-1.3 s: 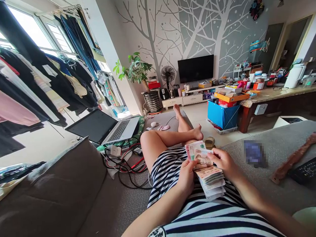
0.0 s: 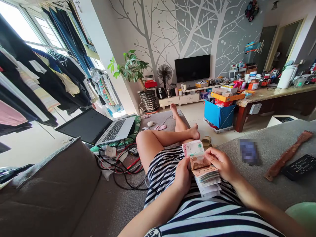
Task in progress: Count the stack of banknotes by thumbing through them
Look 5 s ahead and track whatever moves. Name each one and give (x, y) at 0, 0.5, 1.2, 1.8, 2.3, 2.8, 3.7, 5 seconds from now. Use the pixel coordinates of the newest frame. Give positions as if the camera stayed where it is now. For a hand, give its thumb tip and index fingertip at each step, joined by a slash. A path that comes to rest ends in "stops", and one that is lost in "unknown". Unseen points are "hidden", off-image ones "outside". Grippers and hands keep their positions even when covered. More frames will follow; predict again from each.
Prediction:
right hand: (203, 154)/(206, 162) (204, 153)/(207, 162) (204, 150)/(211, 160) (205, 152)/(207, 160) (205, 152)/(207, 160) (204, 157)/(210, 165) (205, 163)/(211, 171) (204, 152)/(211, 160)

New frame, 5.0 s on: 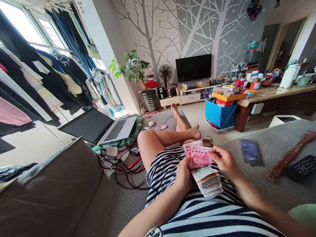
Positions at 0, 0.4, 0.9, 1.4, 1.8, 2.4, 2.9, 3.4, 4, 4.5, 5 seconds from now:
right hand: (206, 152)/(213, 159) (206, 152)/(209, 159) (206, 153)/(208, 158) (206, 152)/(209, 159) (208, 151)/(210, 159) (208, 152)/(210, 161) (212, 150)/(211, 162) (208, 149)/(213, 160) stops

